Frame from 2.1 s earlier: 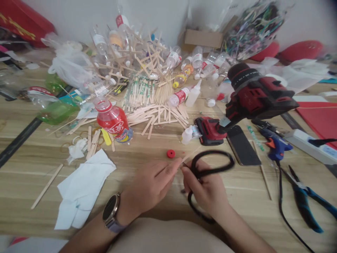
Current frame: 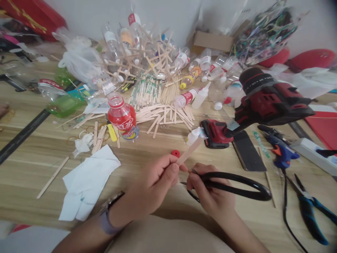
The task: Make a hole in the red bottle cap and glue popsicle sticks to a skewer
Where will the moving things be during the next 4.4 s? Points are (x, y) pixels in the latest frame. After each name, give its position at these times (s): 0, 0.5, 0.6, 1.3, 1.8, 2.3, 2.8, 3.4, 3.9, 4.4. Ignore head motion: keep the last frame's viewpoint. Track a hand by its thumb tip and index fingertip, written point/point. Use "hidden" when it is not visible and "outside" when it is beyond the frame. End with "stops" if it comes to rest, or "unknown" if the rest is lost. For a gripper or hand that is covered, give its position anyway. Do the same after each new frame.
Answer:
black-handled scissors: (212, 183) (207, 182) (206, 181) (205, 180) (204, 181) (199, 178) (200, 175) (194, 187) (192, 188) (199, 181)
wooden popsicle stick: (187, 154) (186, 158) (187, 158) (187, 159) (189, 161) (183, 157) (187, 156) (187, 157) (185, 155) (187, 161)
left hand: (179, 164)/(183, 173) (179, 169)/(181, 177) (179, 170)/(181, 176) (178, 170)/(181, 174) (175, 174)/(181, 166) (173, 170)/(178, 160) (173, 170)/(179, 160) (175, 170)/(180, 163) (175, 171)/(179, 160) (174, 174)/(185, 158)
right hand: (189, 174)/(188, 183) (186, 171)/(186, 186) (185, 170)/(186, 186) (185, 169)/(184, 182) (188, 172)/(192, 185) (184, 163)/(185, 173) (185, 166)/(185, 174) (189, 167)/(183, 169) (188, 166)/(181, 164) (184, 167)/(183, 178)

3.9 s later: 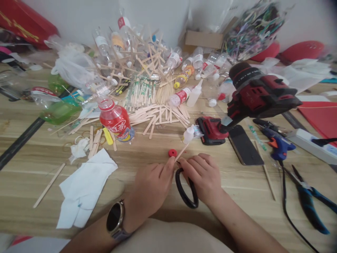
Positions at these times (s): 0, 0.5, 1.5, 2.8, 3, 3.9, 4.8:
black-handled scissors: (189, 186) (195, 179) (200, 193) (192, 186) (197, 178) (199, 189) (209, 178)
wooden popsicle stick: (180, 154) (182, 159) (183, 163) (183, 156) (183, 160) (184, 161) (178, 153)
left hand: (171, 170)/(175, 159) (170, 173)/(180, 156) (171, 170)/(184, 157) (173, 174)/(182, 157) (171, 175)/(184, 155) (174, 176)/(185, 157) (171, 160)/(177, 161)
right hand: (184, 165)/(177, 163) (180, 165)/(179, 176) (185, 166)/(186, 179) (189, 167)/(182, 166) (181, 164)/(185, 178) (188, 167)/(184, 172) (187, 170)/(186, 173)

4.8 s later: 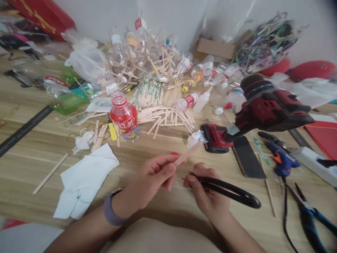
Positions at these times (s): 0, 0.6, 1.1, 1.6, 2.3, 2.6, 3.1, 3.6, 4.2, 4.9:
black-handled scissors: (213, 186) (198, 193) (191, 191) (204, 180) (199, 184) (204, 196) (204, 176) (203, 175) (201, 189) (198, 171)
wooden popsicle stick: (184, 157) (183, 159) (182, 160) (186, 164) (189, 166) (191, 171) (188, 161) (187, 163) (190, 163) (191, 159)
left hand: (177, 163)/(182, 164) (176, 169)/(174, 174) (176, 171)/(174, 175) (180, 178)/(182, 178) (181, 182)/(185, 178) (179, 180)/(190, 171) (181, 177)/(186, 176) (180, 176)/(186, 171) (180, 176)/(187, 166) (181, 178)/(186, 162)
right hand: (190, 175)/(189, 177) (186, 172)/(184, 171) (187, 170)/(182, 169) (186, 173)/(185, 181) (188, 170)/(187, 179) (191, 171)/(198, 197) (188, 169)/(187, 178) (188, 167)/(190, 179) (189, 165)/(195, 189) (186, 165)/(183, 179)

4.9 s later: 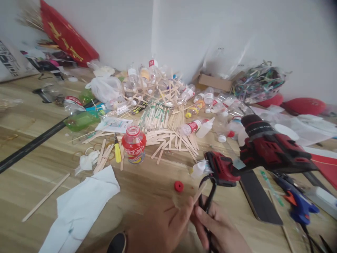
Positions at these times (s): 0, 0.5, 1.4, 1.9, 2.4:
black-handled scissors: (206, 211) (203, 205) (197, 196) (196, 194) (194, 193)
wooden popsicle stick: (197, 195) (193, 190) (186, 181) (184, 180) (182, 179)

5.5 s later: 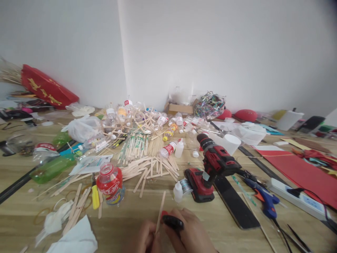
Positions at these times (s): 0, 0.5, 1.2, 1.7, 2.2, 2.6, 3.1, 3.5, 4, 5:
black-handled scissors: (172, 222) (170, 224) (182, 221) (176, 222) (176, 236) (175, 244) (175, 238) (178, 239) (177, 234) outside
right hand: (169, 223)/(169, 228) (167, 225)/(166, 229) (169, 218)/(170, 226) (166, 222)/(168, 232) (169, 222)/(167, 227) (170, 222)/(166, 223) (169, 222)/(167, 230) (162, 224)/(167, 238) (162, 223)/(169, 243) (164, 221)/(173, 245)

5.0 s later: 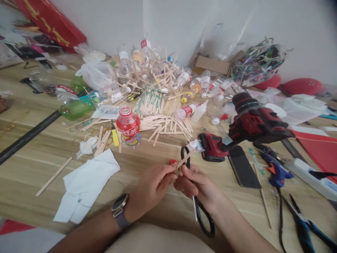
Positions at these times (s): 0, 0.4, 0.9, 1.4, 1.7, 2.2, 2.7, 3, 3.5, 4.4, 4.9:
black-handled scissors: (193, 190) (193, 172) (194, 176) (189, 183) (194, 174) (190, 185) (192, 196) (200, 169) (183, 184) (182, 178) (185, 184)
wooden popsicle stick: (182, 162) (178, 158) (179, 158) (179, 159) (178, 159) (183, 164) (177, 171) (172, 154) (177, 160) (177, 160) (175, 163)
left hand: (174, 174)/(178, 172) (176, 163)/(173, 172) (175, 164)/(173, 173) (175, 164)/(173, 174) (176, 166)/(170, 176) (174, 168)/(174, 171) (171, 167)/(171, 169) (168, 160)/(170, 160) (168, 165)/(173, 164) (168, 170)/(171, 170) (169, 174)/(173, 171)
right hand: (182, 165)/(185, 182) (179, 163)/(183, 177) (185, 166)/(183, 169) (187, 166)/(181, 165) (183, 167)/(182, 172) (178, 167)/(180, 181) (182, 172)/(182, 182) (182, 166)/(184, 175) (182, 168)/(176, 169) (179, 169)/(176, 171) (174, 167)/(174, 176)

